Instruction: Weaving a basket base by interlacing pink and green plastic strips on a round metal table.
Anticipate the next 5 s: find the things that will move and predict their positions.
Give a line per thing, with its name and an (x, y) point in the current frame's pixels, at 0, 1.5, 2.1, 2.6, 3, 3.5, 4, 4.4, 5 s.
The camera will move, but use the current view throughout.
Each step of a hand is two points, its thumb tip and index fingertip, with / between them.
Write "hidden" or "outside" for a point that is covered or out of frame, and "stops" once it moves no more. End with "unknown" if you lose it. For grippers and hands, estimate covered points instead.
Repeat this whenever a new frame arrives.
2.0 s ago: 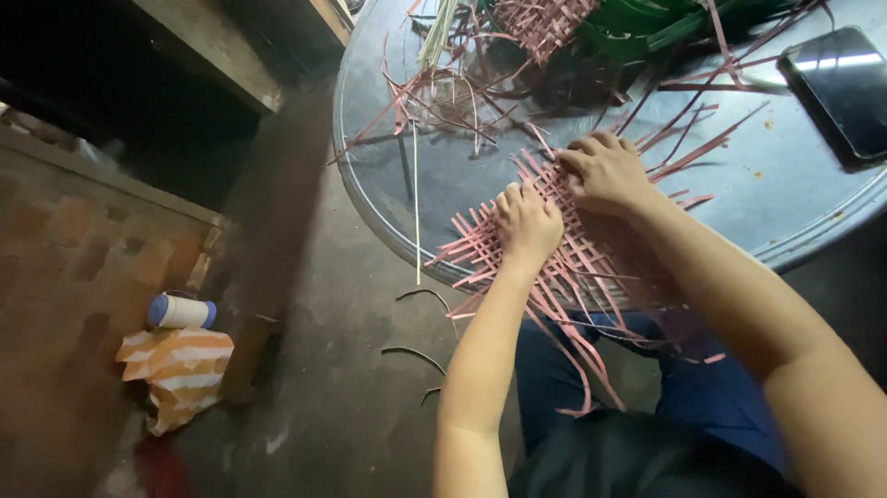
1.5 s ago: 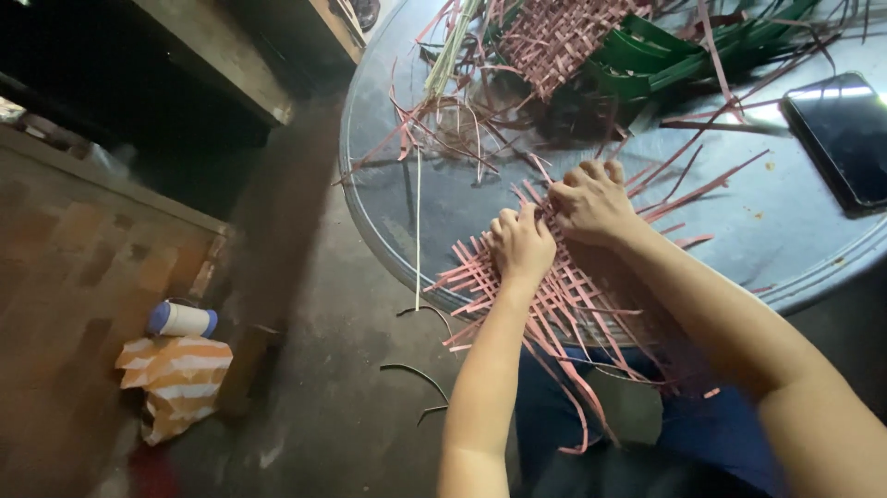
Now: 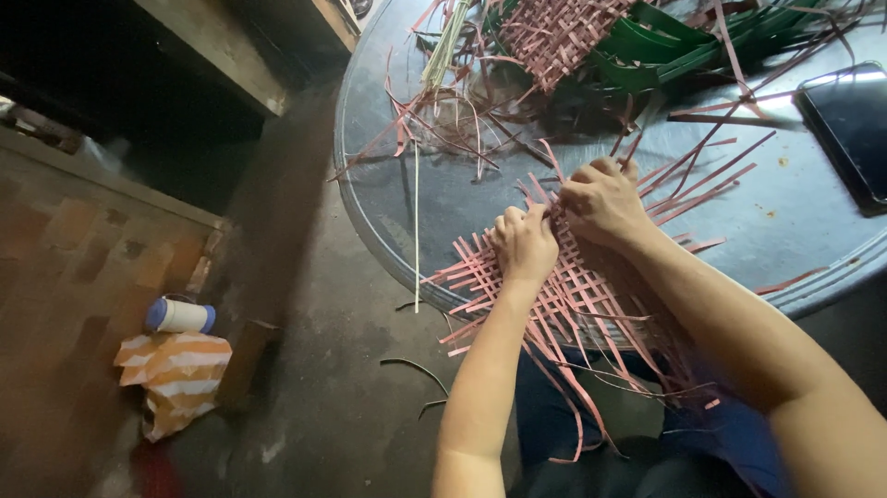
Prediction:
pink woven basket base: (570, 271) (573, 272) (574, 273) (576, 270) (591, 267) (598, 280) (604, 286) (611, 286) (627, 295)
left hand: (546, 223)/(543, 216) (558, 224)/(544, 216) (558, 225)/(546, 220) (559, 222)/(546, 219) (546, 231)/(542, 232) (541, 257)/(541, 241) (501, 347)/(529, 321) (550, 344)/(557, 331) (569, 350)/(582, 336)
right hand: (566, 207)/(566, 201) (567, 209)/(567, 198) (565, 209)/(568, 198) (575, 247)/(562, 234) (700, 377)/(673, 328) (690, 387)/(667, 361) (688, 403)/(670, 378) (667, 361)/(631, 328) (692, 335)/(672, 317)

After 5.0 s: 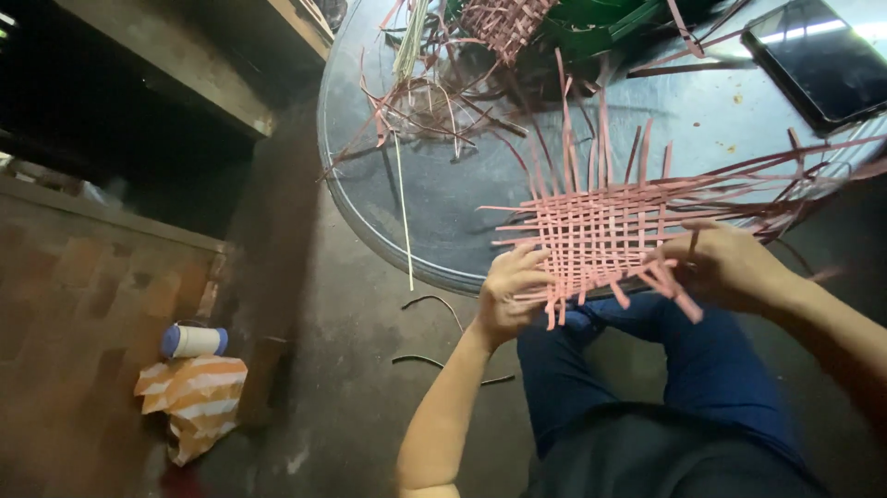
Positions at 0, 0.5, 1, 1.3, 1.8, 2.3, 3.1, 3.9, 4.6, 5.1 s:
pink woven basket base: (596, 238) (611, 229) (611, 223) (611, 220) (614, 217) (611, 219) (611, 222) (611, 227) stops
left hand: (547, 295)/(558, 280) (563, 222)/(551, 227) (571, 213)/(545, 206) (572, 207)/(524, 197) (618, 238)/(602, 201) (614, 244)/(599, 207) (613, 247)/(594, 209) (601, 254)/(590, 209) (613, 251)/(588, 208) (571, 271)/(510, 258)
right hand: (666, 273)/(646, 259) (644, 229)/(672, 248) (635, 251)/(621, 218) (626, 254)/(615, 209) (633, 257)/(620, 213) (621, 259)/(615, 215) (616, 264)/(610, 214) (606, 253)/(612, 180) (619, 236)/(619, 180) (617, 235)/(615, 179)

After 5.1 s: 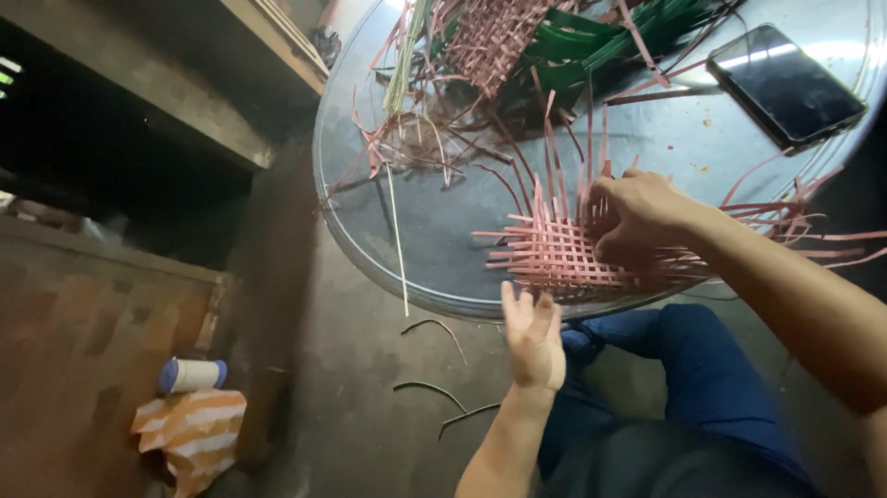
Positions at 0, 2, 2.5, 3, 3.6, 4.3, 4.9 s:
pink woven basket base: (585, 252) (411, 284) (519, 244) (560, 258) (555, 258) stops
left hand: (553, 294)/(497, 283) (374, 294)/(349, 277) (551, 310)/(549, 283) (592, 308)/(598, 299) (570, 323)/(583, 291) (572, 340)/(574, 288) (571, 341)/(576, 290)

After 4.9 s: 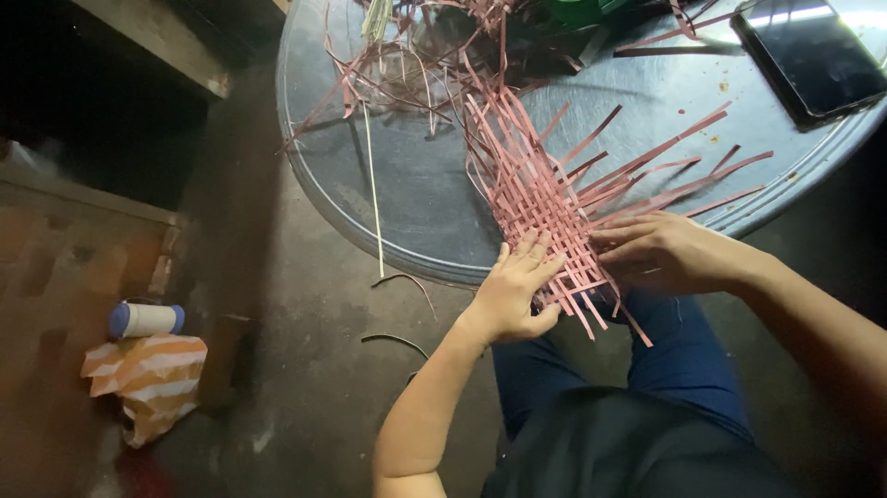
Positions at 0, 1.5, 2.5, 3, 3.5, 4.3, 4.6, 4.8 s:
pink woven basket base: (546, 224) (548, 226) (549, 219) (518, 153) (542, 174) (530, 186) stops
left hand: (555, 309)/(566, 256) (551, 296)/(567, 265) (549, 280)/(563, 253) (525, 200)/(491, 118) (545, 215)/(533, 185) (520, 194)/(469, 175) (530, 230)/(534, 198) (544, 235)/(552, 195)
right hand: (609, 287)/(589, 273) (619, 272)/(605, 260) (596, 277)/(584, 253) (607, 117)/(571, 116) (541, 97)/(521, 39) (577, 228)/(562, 204) stops

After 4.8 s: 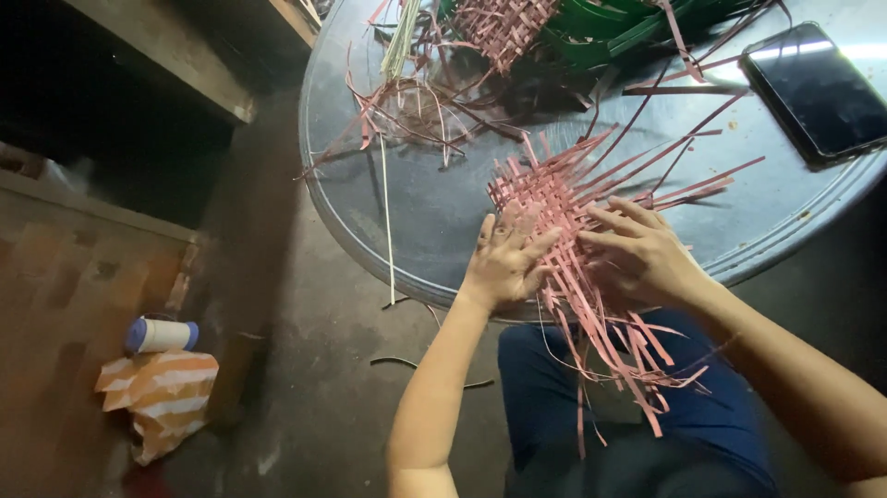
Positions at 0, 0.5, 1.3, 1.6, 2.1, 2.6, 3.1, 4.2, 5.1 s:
pink woven basket base: (545, 217) (553, 211) stops
left hand: (554, 270)/(562, 231) (548, 267)/(555, 221) (581, 243)/(590, 209) (578, 246)/(583, 221) (575, 252)/(585, 226) (580, 250)/(591, 223) (589, 248)/(604, 221) (575, 251)/(608, 222) (574, 250)/(596, 218)
right hand: (593, 267)/(578, 238) (625, 249)/(621, 240) (602, 277)/(595, 260) (600, 275)/(595, 257) (635, 239)/(633, 226) (623, 256)/(609, 238) (621, 255)/(614, 245) (616, 255)/(614, 242) (623, 262)/(615, 238)

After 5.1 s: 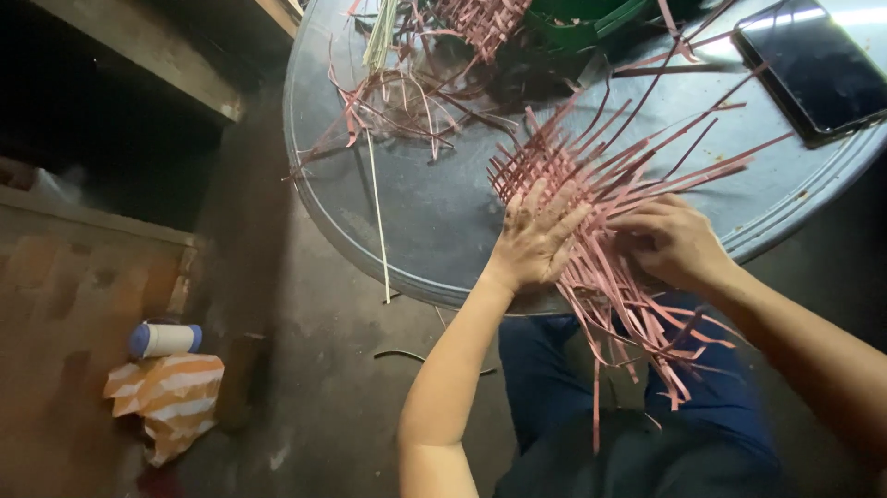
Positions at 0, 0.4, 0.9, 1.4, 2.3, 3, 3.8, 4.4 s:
pink woven basket base: (552, 198) (575, 221) (608, 184) (603, 186) (607, 180) (607, 167) (598, 178) (595, 176)
left hand: (569, 240)/(590, 207) (530, 257)/(540, 234) (412, 241)/(414, 235) (490, 93)/(480, 76) (575, 85)/(569, 76) (551, 27)/(548, 35) (530, 82)/(525, 76) (543, 67)/(540, 73)
right hand: (619, 250)/(611, 225) (637, 236)/(636, 223) (684, 187)/(688, 175) (689, 194)/(690, 189) (694, 197)/(692, 192) stops

